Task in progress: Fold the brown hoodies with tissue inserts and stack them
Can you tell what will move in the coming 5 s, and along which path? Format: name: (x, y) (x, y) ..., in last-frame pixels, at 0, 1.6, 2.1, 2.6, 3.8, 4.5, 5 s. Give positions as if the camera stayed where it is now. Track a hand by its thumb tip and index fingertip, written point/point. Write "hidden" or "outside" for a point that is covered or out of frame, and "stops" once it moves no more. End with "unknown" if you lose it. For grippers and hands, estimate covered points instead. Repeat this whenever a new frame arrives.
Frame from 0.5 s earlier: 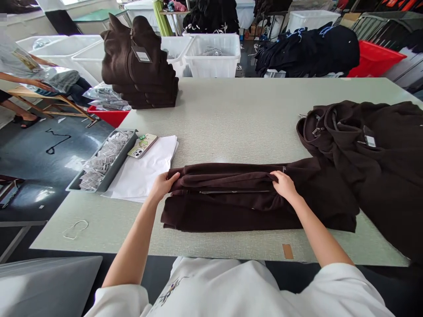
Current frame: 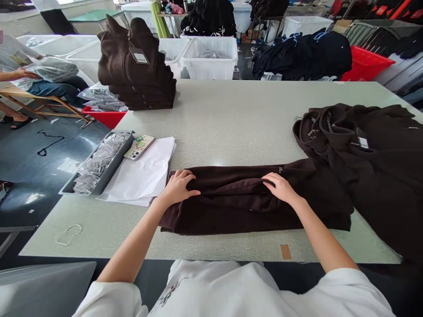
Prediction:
brown zip-up hoodie: (251, 199) (251, 196) (261, 199) (186, 203) (213, 195) (219, 194) (218, 191)
left hand: (198, 184)/(195, 176) (269, 198)/(274, 184) (290, 187)/(283, 172) (211, 176)/(207, 163) (195, 155)/(195, 146) (189, 168)/(185, 158) (203, 148)/(199, 151)
right hand: (266, 184)/(261, 181) (331, 214)/(319, 200) unknown

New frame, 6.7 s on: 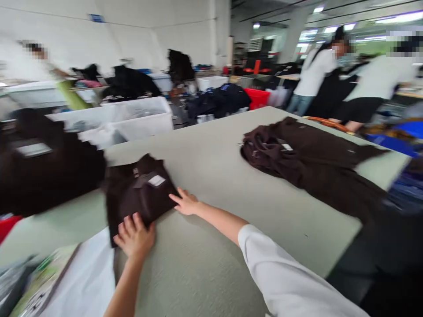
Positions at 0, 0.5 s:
brown zip-up hoodie: (139, 195) (150, 180)
left hand: (155, 221)/(137, 211) (210, 234)/(207, 214)
right hand: (178, 207)/(174, 195) (291, 156)/(294, 148)

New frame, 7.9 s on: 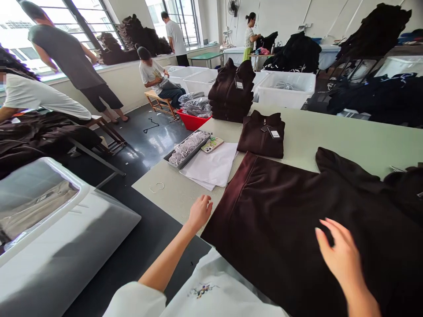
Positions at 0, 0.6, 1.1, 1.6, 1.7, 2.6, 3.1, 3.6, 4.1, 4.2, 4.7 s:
brown zip-up hoodie: (304, 225) (257, 188) (257, 188) (257, 188) (257, 188) (257, 188) (257, 188) (257, 188) (313, 227) (314, 220) (294, 206)
white tissue sheet: (213, 165) (212, 162) (212, 162) (211, 162) (210, 162) (260, 210) (266, 221) (301, 209) (305, 216) (305, 216) (301, 215)
left hand: (211, 202)/(212, 200) (221, 179)/(221, 180) (217, 177)/(214, 170) (201, 161)/(204, 157) (203, 160)/(206, 157) (248, 192)/(247, 178) (244, 194)/(232, 182) (269, 190)/(269, 186) (250, 162)/(244, 161) (250, 160)/(245, 162) (228, 168)/(229, 162)
right hand: (320, 231)/(318, 218) (255, 207)/(254, 197) (254, 209)/(254, 197) (252, 210)/(254, 196) (252, 209)/(255, 198) (279, 210)/(277, 200) (298, 219)/(303, 205) (342, 222)/(339, 214) (287, 207)/(291, 196) stops

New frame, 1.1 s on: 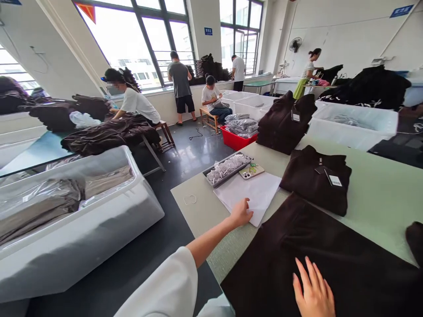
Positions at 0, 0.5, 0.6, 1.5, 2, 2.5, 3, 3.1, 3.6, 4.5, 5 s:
brown zip-up hoodie: (324, 269) (324, 269) (324, 269) (324, 269) (324, 269) (324, 269) outside outside (372, 314) stops
white tissue sheet: (251, 194) (251, 195) (252, 196) (312, 294) (314, 312) outside outside outside outside stops
left hand: (251, 212)/(250, 202) (240, 190)/(244, 186) (244, 190)/(247, 188) (294, 254)/(294, 233) (284, 249)/(269, 226) (323, 261)/(322, 254) (296, 208)/(287, 204) (296, 205)/(288, 204) (267, 207)/(270, 200) (219, 172)/(220, 171) (379, 309)/(371, 301)
right hand: (295, 278)/(297, 259) (294, 279)/(297, 259) (294, 279)/(298, 260) (344, 309)/(336, 285) outside/(385, 316) outside (351, 302)/(357, 284) (352, 302)/(357, 285) (351, 300)/(357, 286) (349, 299)/(359, 284) outside

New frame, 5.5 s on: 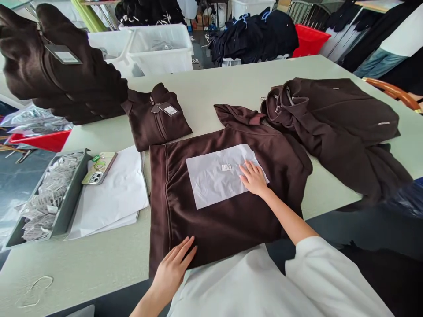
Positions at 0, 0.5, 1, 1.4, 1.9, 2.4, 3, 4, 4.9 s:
brown zip-up hoodie: (225, 194) (229, 177) (220, 178) (220, 178) (235, 181) (234, 170) (224, 166) (224, 175) (223, 176)
left hand: (178, 263)/(197, 247) (189, 188)/(193, 184) (193, 193)/(197, 189) (194, 194)/(197, 190) (183, 207)/(189, 204) (159, 201)/(159, 205) (161, 205)/(163, 213) (193, 186)/(191, 177) (194, 186)/(190, 177)
right hand: (241, 176)/(239, 166) (285, 219)/(296, 212) (327, 229)/(321, 222) (280, 239)/(273, 244) (324, 243)/(358, 252) (240, 168)/(239, 168) (241, 169)/(247, 173) (242, 161)/(240, 151) (323, 193)/(304, 185)

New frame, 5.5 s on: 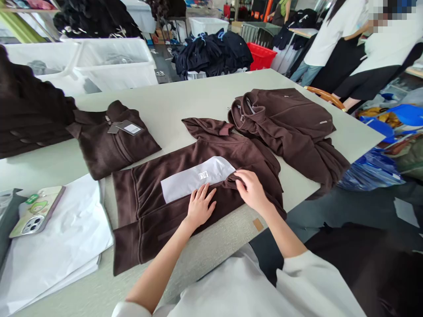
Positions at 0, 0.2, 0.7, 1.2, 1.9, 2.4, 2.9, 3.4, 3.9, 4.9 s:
brown zip-up hoodie: (202, 189) (205, 186) (208, 186) (204, 185) (199, 188) (203, 191) (207, 187) (206, 188) (207, 193) (209, 195)
small white desiccant packet: (204, 175) (204, 175) (204, 175) (188, 173) (185, 184) (186, 184) (187, 183) (183, 182) hidden hidden
left hand: (216, 201)/(217, 189) (202, 199)/(202, 187) (169, 163)/(159, 151) (158, 162)/(155, 159) (153, 174)/(161, 172) (130, 211)/(145, 204) (187, 188)/(189, 181) (134, 178)/(137, 171) (126, 219)/(144, 202) (114, 204)/(117, 210)
right hand: (237, 181)/(232, 176) (212, 183)/(209, 175) (201, 178)/(197, 171) (192, 178)/(188, 168) (198, 150)/(193, 149) (225, 169)/(223, 170) (217, 156)/(217, 157) (223, 161)/(222, 162) (229, 181)/(227, 181) (187, 186)/(182, 176)

